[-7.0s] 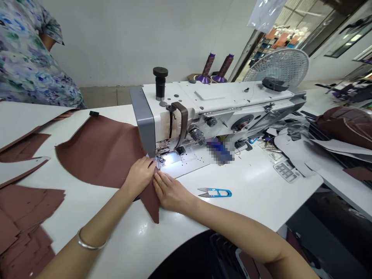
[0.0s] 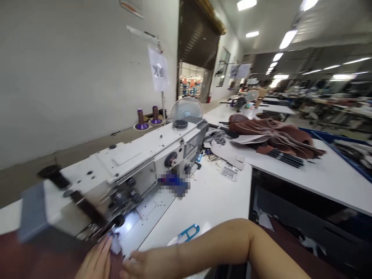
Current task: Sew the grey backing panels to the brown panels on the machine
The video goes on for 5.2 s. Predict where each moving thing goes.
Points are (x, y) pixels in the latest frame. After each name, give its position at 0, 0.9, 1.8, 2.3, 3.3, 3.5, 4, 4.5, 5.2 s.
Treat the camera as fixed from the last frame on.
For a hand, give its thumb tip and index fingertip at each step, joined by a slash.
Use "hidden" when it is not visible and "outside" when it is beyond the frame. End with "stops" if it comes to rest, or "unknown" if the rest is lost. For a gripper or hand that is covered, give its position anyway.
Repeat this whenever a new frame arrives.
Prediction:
large brown panel with black tab: (35, 260) outside outside outside outside outside outside outside outside
right hand: outside/(133, 270) outside outside outside/(110, 276) (121, 278)/(112, 273) (121, 277)/(111, 270) (126, 243)/(121, 248) (122, 236)/(122, 239) (121, 238)/(121, 241)

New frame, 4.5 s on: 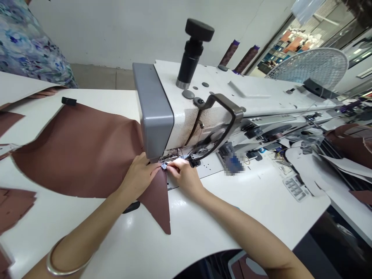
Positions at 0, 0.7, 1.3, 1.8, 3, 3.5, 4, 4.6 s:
right hand: (169, 167)/(167, 169) (167, 168)/(165, 169) (172, 164)/(173, 169) (176, 173)/(173, 177) (177, 184)/(170, 178) (170, 184)/(162, 175) (170, 186)/(163, 177) (167, 196)/(160, 188)

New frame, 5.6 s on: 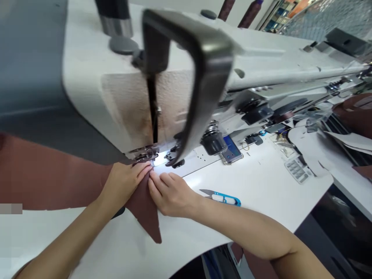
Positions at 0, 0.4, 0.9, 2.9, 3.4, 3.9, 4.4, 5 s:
large brown panel with black tab: (61, 180) (66, 183) (43, 172) (67, 176) (56, 174) (39, 161) (34, 159) outside
right hand: (157, 190)/(150, 181) (159, 189)/(152, 180) (157, 186)/(150, 179) (155, 185)/(146, 174) (155, 184)/(146, 175) (155, 185)/(146, 176) (151, 198)/(142, 189) (133, 187)/(135, 191)

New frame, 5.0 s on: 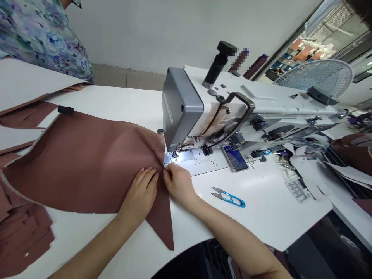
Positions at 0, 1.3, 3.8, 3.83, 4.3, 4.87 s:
large brown panel with black tab: (87, 164) (120, 154) (92, 87) (91, 86) (117, 7) (117, 7)
right hand: (165, 170)/(165, 175) (168, 165)/(171, 170) (163, 171)/(164, 172) (163, 171)/(163, 173) (162, 172)/(163, 175) (159, 174)/(159, 176)

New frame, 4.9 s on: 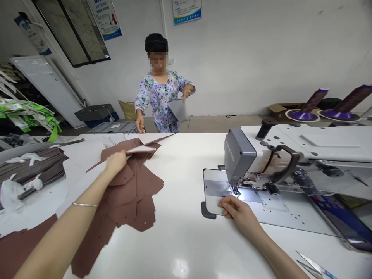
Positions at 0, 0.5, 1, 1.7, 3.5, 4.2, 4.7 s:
long curved brown and grey panel: (102, 172) (126, 178) (165, 187) (158, 184) (37, 169) (60, 170) (60, 170)
small grey-backed brown panel: hidden hidden hidden hidden (126, 182) (136, 184) (162, 171)
right hand: (222, 203)/(222, 207) (181, 224)/(180, 214) (170, 196)/(175, 182) (180, 185)/(182, 187) (175, 206)/(177, 211) (190, 228)/(185, 231) (205, 213)/(192, 211)

